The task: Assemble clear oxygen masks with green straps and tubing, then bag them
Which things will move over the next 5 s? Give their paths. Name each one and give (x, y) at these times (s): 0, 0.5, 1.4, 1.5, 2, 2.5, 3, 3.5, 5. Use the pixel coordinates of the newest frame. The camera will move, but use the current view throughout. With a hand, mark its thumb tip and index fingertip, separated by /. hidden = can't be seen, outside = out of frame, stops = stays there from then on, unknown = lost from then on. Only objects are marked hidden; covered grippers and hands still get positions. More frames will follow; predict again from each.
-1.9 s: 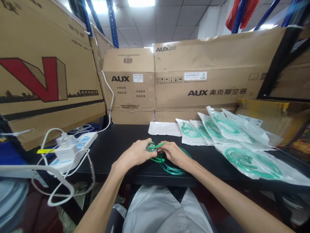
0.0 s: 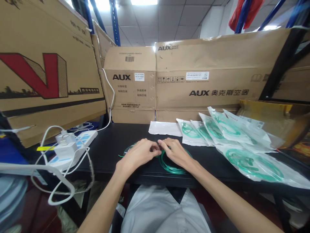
coiled green tubing: (174, 163) (176, 165) (181, 175) (183, 169) (148, 123) (139, 127) stops
clear oxygen mask: (130, 150) (130, 150) (130, 150) (130, 150) (130, 150) (130, 150) (146, 148) (165, 141) (175, 142)
green elastic strap: (121, 155) (121, 155) (121, 155) (121, 155) (121, 155) (121, 155) (152, 141) (161, 143) (165, 145)
left hand: (161, 151)/(161, 153) (174, 158)/(170, 160) (169, 156)/(167, 157) (169, 151)/(165, 155) (140, 119)/(140, 123) (139, 128)/(135, 130) (152, 144)/(153, 141) (164, 136)/(167, 136) (166, 147)/(165, 154)
right hand: (160, 142)/(161, 151) (169, 132)/(164, 143) (200, 174)/(189, 176) (201, 167)/(188, 166) (192, 153)/(182, 145) (188, 153)/(180, 147) (156, 159)/(149, 147) (167, 143)/(164, 136) (177, 139)/(179, 140)

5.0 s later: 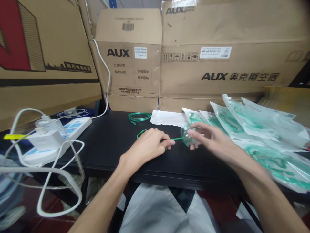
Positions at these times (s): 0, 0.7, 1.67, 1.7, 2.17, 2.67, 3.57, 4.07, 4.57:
clear oxygen mask: (189, 135) (182, 137) (195, 132) (195, 131) (188, 135) (182, 145) (178, 129) (178, 129) (178, 133)
green elastic strap: (174, 139) (135, 139) (163, 146) (162, 145) (141, 132) (132, 135) (105, 141) stops
small metal nose clip: hidden hidden hidden hidden hidden hidden (177, 125) (177, 126) (177, 132)
left hand: (173, 140)/(170, 149) (179, 141)/(177, 144) (153, 148)/(157, 130) (153, 148)/(157, 131) (138, 136)/(138, 136) unknown
right hand: (189, 131)/(190, 132) (183, 136)/(183, 135) (194, 128)/(195, 128) (193, 129)/(194, 128) (187, 134)/(185, 131) (183, 145)/(180, 140) (182, 130)/(178, 123) (182, 131)/(179, 122) (182, 133)/(177, 125)

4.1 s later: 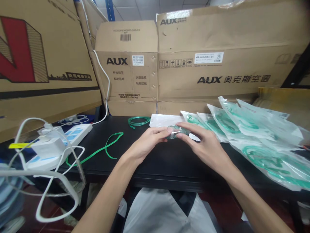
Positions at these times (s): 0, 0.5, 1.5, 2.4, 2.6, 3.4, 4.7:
clear oxygen mask: (175, 133) (175, 136) (182, 135) (182, 141) (181, 143) (181, 144) (175, 146)
small metal nose clip: (174, 129) (174, 135) (181, 129) (180, 136) (178, 140) (173, 139) (162, 144)
left hand: (175, 131)/(179, 134) (175, 136)/(180, 141) (183, 134)/(184, 136) (182, 139)/(183, 132) (181, 143)/(184, 137) (178, 146)/(178, 135) (167, 151)/(167, 147)
right hand: (179, 135)/(176, 126) (179, 137)/(175, 128) (184, 129)/(182, 122) (180, 135)/(176, 129) (179, 136)/(174, 133) (179, 143)/(178, 138) (176, 146)/(173, 141)

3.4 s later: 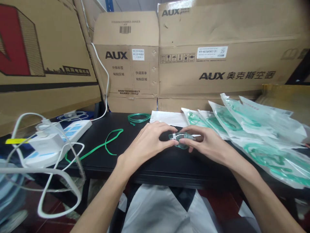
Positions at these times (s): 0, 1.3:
clear oxygen mask: (182, 140) (175, 143)
small metal nose clip: (174, 136) (163, 141)
left hand: (179, 143)/(179, 132) (167, 148)/(168, 144)
right hand: (180, 140)/(179, 135) (176, 143)/(173, 138)

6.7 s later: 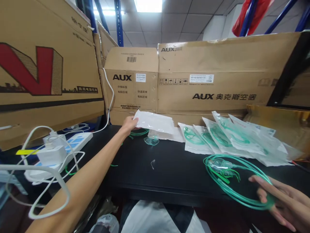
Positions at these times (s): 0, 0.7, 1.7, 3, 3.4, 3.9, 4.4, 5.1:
small metal nose clip: (153, 164) (153, 164) (153, 164) (153, 164) (152, 164) (151, 165) (150, 166) (133, 161)
white and clear packaging pouch: (154, 122) (166, 131) (162, 132) (161, 132) stops
coiled green tubing: hidden (238, 182) (238, 182) (224, 181) (187, 175) (188, 181) (192, 180) (195, 184)
clear oxygen mask with green strap: hidden (222, 167) (221, 167) (208, 167) (174, 164) (176, 165) (179, 166) (184, 168)
left hand: (142, 118)/(141, 119) (156, 127)/(153, 127) (148, 129)/(146, 127) (179, 140)/(178, 134) (185, 154)/(183, 148) (184, 162)/(182, 156) (151, 160)/(151, 162) (195, 167)/(188, 165)

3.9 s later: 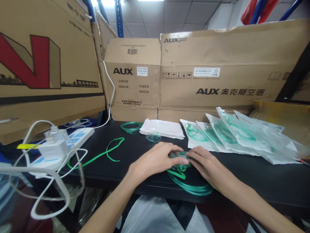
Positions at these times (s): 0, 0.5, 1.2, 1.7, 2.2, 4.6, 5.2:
small metal nose clip: (152, 161) (151, 162) (134, 157) stops
coiled green tubing: (191, 178) (194, 177) (199, 181) (198, 180) (198, 180) (208, 159) (133, 114)
clear oxygen mask with green strap: (178, 162) (181, 162) (186, 165) (186, 168) (187, 169) (156, 157) (156, 157)
left hand: (188, 159)/(185, 153) (152, 156)/(153, 158) (199, 164)/(191, 161) (190, 166)/(186, 171) (185, 171)/(186, 174) (195, 141)/(191, 145) (128, 112)/(126, 113)
right hand: (189, 161)/(184, 160) (194, 161)/(189, 162) (194, 165)/(187, 163) (194, 166)/(190, 172) (194, 166)/(191, 174) (226, 172)/(219, 177) (210, 158)/(203, 154)

